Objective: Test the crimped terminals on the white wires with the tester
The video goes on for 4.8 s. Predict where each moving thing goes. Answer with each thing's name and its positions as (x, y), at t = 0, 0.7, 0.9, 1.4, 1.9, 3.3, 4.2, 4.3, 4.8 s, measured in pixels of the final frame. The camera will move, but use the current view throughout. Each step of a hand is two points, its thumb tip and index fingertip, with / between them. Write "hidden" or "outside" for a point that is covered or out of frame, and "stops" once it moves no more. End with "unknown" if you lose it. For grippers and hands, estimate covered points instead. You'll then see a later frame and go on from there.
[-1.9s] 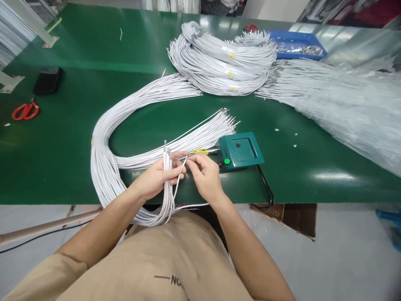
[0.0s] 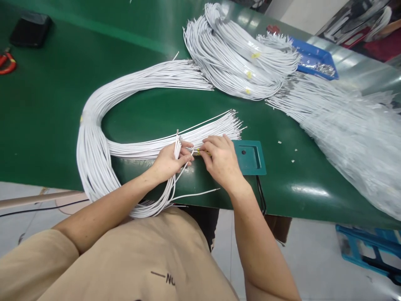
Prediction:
bunch of white wires: (175, 166) (177, 166) (175, 164) (160, 172) (154, 179) (164, 180) (162, 179) (162, 179) (163, 183)
left hand: (194, 156)/(192, 147) (193, 158)/(191, 149) (192, 158)/(190, 149) (178, 152)/(177, 155) (173, 152)/(178, 149) (181, 172)/(179, 166) (182, 173)/(171, 168) (181, 173)/(171, 167) (182, 176)/(172, 172)
right hand: (202, 151)/(200, 152) (213, 151)/(209, 149) (206, 153)/(204, 152) (168, 190)/(165, 191) (171, 195)/(171, 197) (172, 191)/(172, 202) (183, 167)/(179, 167) (183, 167)/(179, 166) (188, 163)/(181, 170)

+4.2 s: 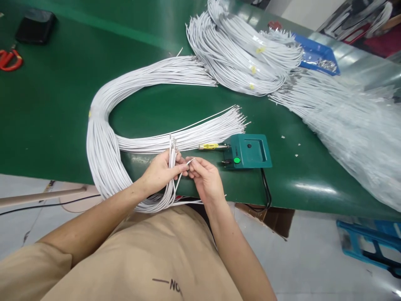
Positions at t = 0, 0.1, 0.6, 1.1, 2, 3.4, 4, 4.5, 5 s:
bunch of white wires: (172, 172) (171, 172) (173, 176) (173, 177) (181, 161) (177, 161) (168, 169) (165, 170) (164, 168)
left hand: (191, 166)/(180, 161) (190, 166)/(180, 161) (191, 169)/(181, 165) (191, 171)/(186, 164) (203, 155)/(201, 144) (197, 153)/(194, 142) (185, 162)/(189, 156) (180, 160)/(187, 155) (182, 156)/(185, 155)
right hand: (192, 160)/(187, 160) (192, 160)/(188, 160) (197, 156)/(190, 163) (195, 158)/(190, 166) (219, 146)/(216, 143) (184, 175)/(181, 177) (173, 177)/(173, 182) (179, 182)/(178, 186) (180, 184)/(180, 191)

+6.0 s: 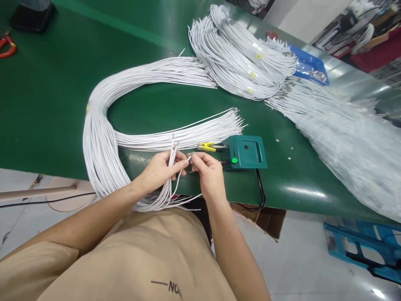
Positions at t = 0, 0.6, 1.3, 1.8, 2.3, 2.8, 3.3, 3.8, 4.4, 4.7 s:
bunch of white wires: (170, 171) (171, 173) (171, 171) (179, 163) (180, 160) (178, 160) (171, 163) (173, 168) stops
left hand: (191, 163)/(187, 162) (190, 164)/(189, 169) (188, 162)/(193, 150) (201, 152)/(202, 142) (199, 150)/(197, 142) (198, 150)/(193, 141) (191, 154)/(190, 147) (182, 167)/(187, 149) (186, 164)/(177, 161) (188, 167)/(178, 162)
right hand: (192, 154)/(190, 158) (194, 148)/(189, 159) (193, 156)/(190, 161) (215, 147)/(213, 146) (220, 146)/(214, 149) (208, 153)/(203, 151) (172, 179)/(178, 181) (174, 174)/(171, 178) (188, 163)/(186, 166) (186, 156)/(185, 160)

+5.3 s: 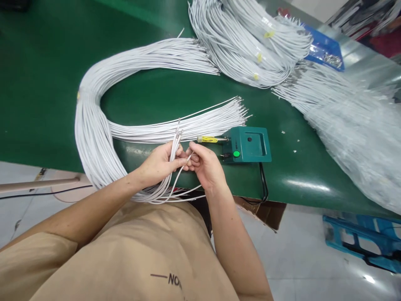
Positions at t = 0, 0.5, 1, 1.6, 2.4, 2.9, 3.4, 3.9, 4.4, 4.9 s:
bunch of white wires: (172, 163) (172, 163) (179, 158) (181, 153) (178, 153) (172, 159) (168, 161) (170, 162) stops
left hand: (190, 161)/(179, 156) (191, 158)/(189, 147) (200, 150)/(202, 137) (201, 145)/(200, 133) (198, 146)/(195, 133) (192, 153)/(193, 146) (188, 151)/(188, 143) (188, 157)/(185, 142) (191, 159)/(181, 150) (192, 155)/(194, 140)
right hand: (192, 141)/(189, 154) (196, 148)/(189, 149) (205, 144)/(202, 143) (220, 139)/(216, 140) (181, 168)/(180, 172) (175, 166)/(176, 170) (184, 158)/(182, 163) (192, 147)/(188, 148) (192, 139)/(191, 150) (193, 147)/(191, 148)

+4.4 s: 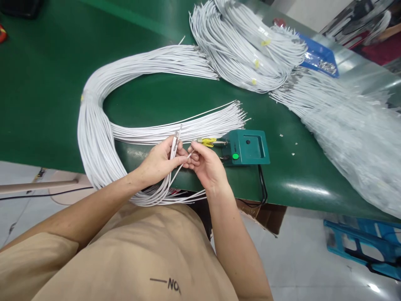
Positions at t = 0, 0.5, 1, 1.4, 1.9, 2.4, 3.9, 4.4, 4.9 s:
bunch of white wires: (171, 163) (172, 162) (177, 157) (178, 156) (178, 155) (174, 155) (168, 164) stops
left hand: (190, 160)/(181, 151) (191, 156)/(193, 142) (203, 147)/(199, 135) (201, 147)/(198, 136) (200, 148)/(197, 138) (195, 149)/(194, 138) (189, 162)/(186, 142) (187, 160)/(184, 141) (188, 162)/(187, 139)
right hand: (192, 141)/(190, 151) (192, 148)/(190, 149) (215, 143)/(213, 136) (214, 144)/(210, 143) (213, 143)/(209, 141) (178, 168)/(177, 173) (205, 140)/(198, 145) (190, 149)/(186, 153) (192, 140)/(188, 152)

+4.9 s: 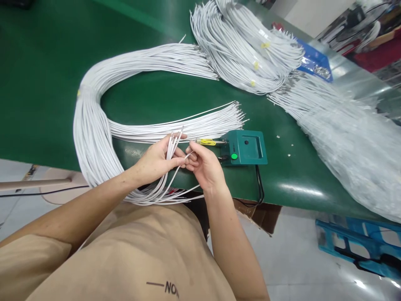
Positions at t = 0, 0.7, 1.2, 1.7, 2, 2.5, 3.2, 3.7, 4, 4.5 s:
bunch of white wires: (169, 162) (171, 161) (174, 155) (177, 152) (178, 154) (174, 155) (168, 163) (169, 161) stops
left hand: (188, 160)/(187, 138) (189, 156)/(193, 141) (198, 150)/(196, 138) (197, 148)/(194, 136) (199, 149)/(196, 137) (194, 149)/(191, 141) (188, 152)/(192, 149) (190, 155)/(186, 138) (190, 155)/(188, 133) (188, 153)/(187, 131)
right hand: (192, 139)/(187, 151) (190, 148)/(187, 150) (213, 139)/(211, 137) (217, 140)/(212, 143) (214, 140)/(211, 137) (176, 171)/(175, 174) (191, 142)/(191, 147) (193, 144)/(194, 156) (193, 134)/(190, 147) (196, 141)/(189, 144)

